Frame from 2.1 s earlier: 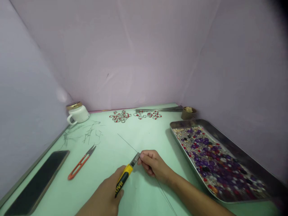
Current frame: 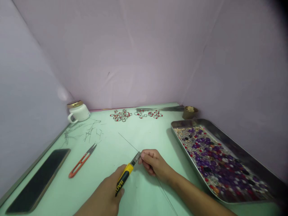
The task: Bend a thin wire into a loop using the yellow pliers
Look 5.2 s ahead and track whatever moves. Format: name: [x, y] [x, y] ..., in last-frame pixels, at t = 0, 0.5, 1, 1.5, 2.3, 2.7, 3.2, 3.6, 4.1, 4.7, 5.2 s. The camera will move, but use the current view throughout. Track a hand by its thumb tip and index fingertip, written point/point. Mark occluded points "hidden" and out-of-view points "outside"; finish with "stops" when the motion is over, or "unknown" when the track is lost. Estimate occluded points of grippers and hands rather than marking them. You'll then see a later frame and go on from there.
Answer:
left hand: [123, 187]/[130, 166] [123, 188]/[131, 166] [124, 187]/[131, 166] [124, 188]/[132, 167] [123, 188]/[131, 166] [123, 189]/[130, 166] [123, 192]/[130, 166] [126, 191]/[132, 167] [124, 187]/[130, 166] [125, 189]/[133, 171] [124, 189]/[131, 171]

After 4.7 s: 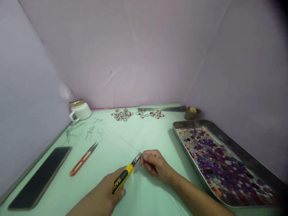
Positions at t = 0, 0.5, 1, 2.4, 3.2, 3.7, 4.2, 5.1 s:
left hand: [126, 189]/[134, 171] [125, 189]/[132, 171] [125, 185]/[131, 169] [121, 185]/[129, 165] [119, 188]/[128, 167] [129, 195]/[125, 198] [122, 195]/[132, 171] [108, 192]/[122, 163]

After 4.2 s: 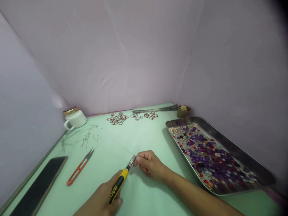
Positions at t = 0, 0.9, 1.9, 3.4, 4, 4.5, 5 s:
left hand: [119, 198]/[128, 173] [106, 197]/[119, 167] [120, 195]/[126, 187] [106, 202]/[119, 169] stops

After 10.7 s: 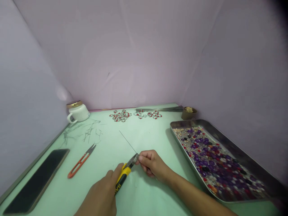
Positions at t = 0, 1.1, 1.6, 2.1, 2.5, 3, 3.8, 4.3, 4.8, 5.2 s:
left hand: [110, 194]/[122, 166] [121, 189]/[129, 169] [123, 195]/[127, 187] [106, 195]/[120, 165] [121, 192]/[128, 175] [118, 194]/[127, 173] [123, 198]/[127, 190] [114, 193]/[124, 167] [113, 193]/[124, 166] [128, 199]/[128, 194]

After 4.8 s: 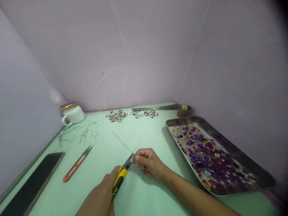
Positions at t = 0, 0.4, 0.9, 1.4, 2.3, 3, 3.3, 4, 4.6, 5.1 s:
left hand: [110, 195]/[121, 167] [124, 200]/[124, 194] unknown

